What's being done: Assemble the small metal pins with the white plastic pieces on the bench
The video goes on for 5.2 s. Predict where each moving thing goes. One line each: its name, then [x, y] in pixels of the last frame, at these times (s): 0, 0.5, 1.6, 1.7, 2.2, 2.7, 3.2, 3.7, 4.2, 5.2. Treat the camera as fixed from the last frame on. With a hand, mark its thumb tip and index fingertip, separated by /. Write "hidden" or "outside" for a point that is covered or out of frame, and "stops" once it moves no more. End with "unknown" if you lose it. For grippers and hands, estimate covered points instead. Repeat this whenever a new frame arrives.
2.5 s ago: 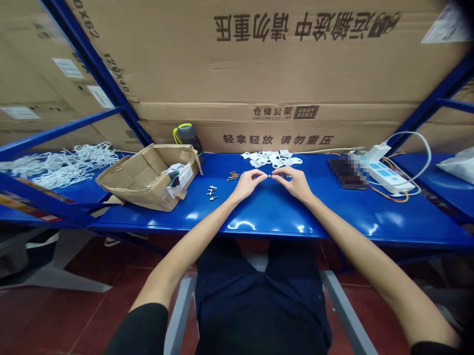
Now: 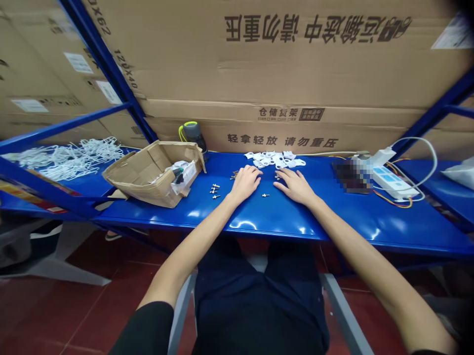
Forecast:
metal pin with white plastic piece: hidden [257, 176] [269, 183] [270, 184] [270, 179] stops
left hand: [260, 177]/[263, 175] [250, 176]/[258, 176] [266, 184]/[266, 182] [268, 184]/[268, 182] [268, 180]/[267, 180] stops
right hand: [275, 183]/[273, 172] [281, 179]/[278, 180] [282, 179]/[279, 181] [281, 179]/[279, 181] [281, 180]/[279, 182] [277, 178]/[277, 178] stops

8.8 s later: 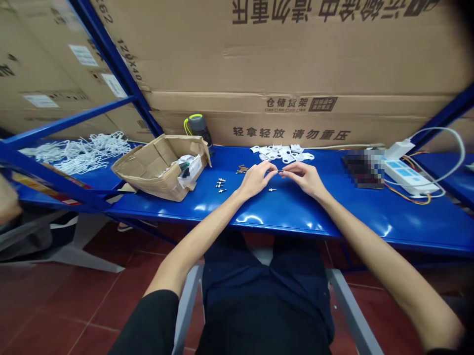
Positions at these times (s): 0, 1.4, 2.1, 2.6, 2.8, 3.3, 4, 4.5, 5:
metal pin with white plastic piece: [280, 173] [281, 174] [272, 186] stops
left hand: [277, 171]/[277, 173] [278, 174]/[276, 175] [266, 176]/[271, 176] [267, 174]/[270, 173] [267, 174]/[269, 168] [267, 175]/[269, 169] [268, 174]/[271, 175] [276, 174]/[279, 171] [277, 172]/[278, 170]
right hand: [284, 174]/[283, 171] [283, 174]/[282, 175] [275, 185]/[274, 188] [280, 176]/[278, 165] [278, 179]/[279, 165] [278, 179]/[278, 167] [284, 174]/[282, 170] stops

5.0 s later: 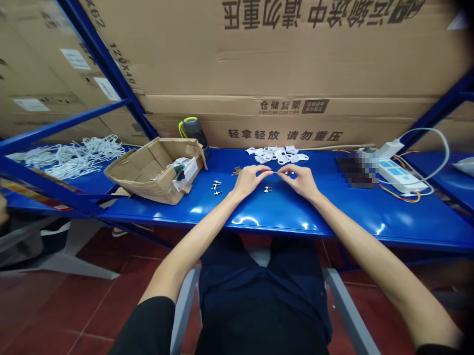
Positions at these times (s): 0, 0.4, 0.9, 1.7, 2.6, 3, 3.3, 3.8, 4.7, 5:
metal pin with white plastic piece: [275, 173] [274, 173] [275, 171] [275, 171] [275, 173] [275, 175] [275, 175] [273, 176] [268, 184] [268, 184]
left hand: [272, 173]/[273, 172] [272, 174]/[273, 174] [272, 172]/[272, 173] [272, 171]/[272, 173] [273, 174]/[273, 175] [274, 176]/[275, 176] [274, 176]/[274, 177] [266, 177]/[268, 176] stops

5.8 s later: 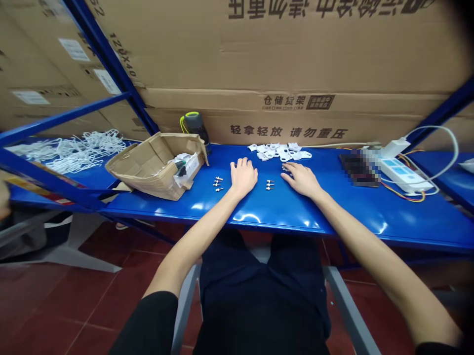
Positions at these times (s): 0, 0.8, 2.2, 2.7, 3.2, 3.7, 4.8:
metal pin with white plastic piece: hidden [260, 171] [274, 168] [273, 168] [275, 171] stops
left hand: [256, 168]/[254, 164] [257, 168]/[257, 171] [271, 168]/[270, 168] [269, 169]/[268, 170] [272, 172]/[271, 172] [273, 172]/[274, 171] [274, 174]/[273, 175]
right hand: [282, 173]/[281, 165] [285, 172]/[283, 172] [284, 171]/[280, 168] [283, 173]/[282, 176] [281, 172]/[279, 172] stops

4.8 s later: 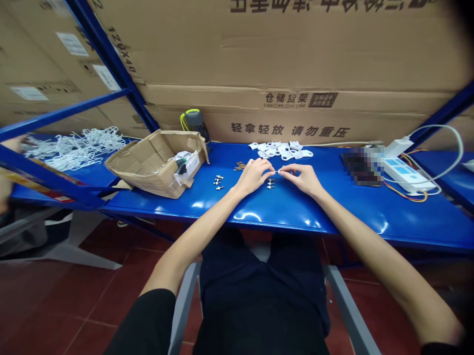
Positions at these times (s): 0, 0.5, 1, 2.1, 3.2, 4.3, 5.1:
left hand: [274, 173]/[273, 174] [273, 172]/[272, 173] [268, 174]/[268, 176] [266, 172]/[270, 167] [265, 172]/[270, 167] [256, 161]/[267, 145] [229, 157]/[231, 137]

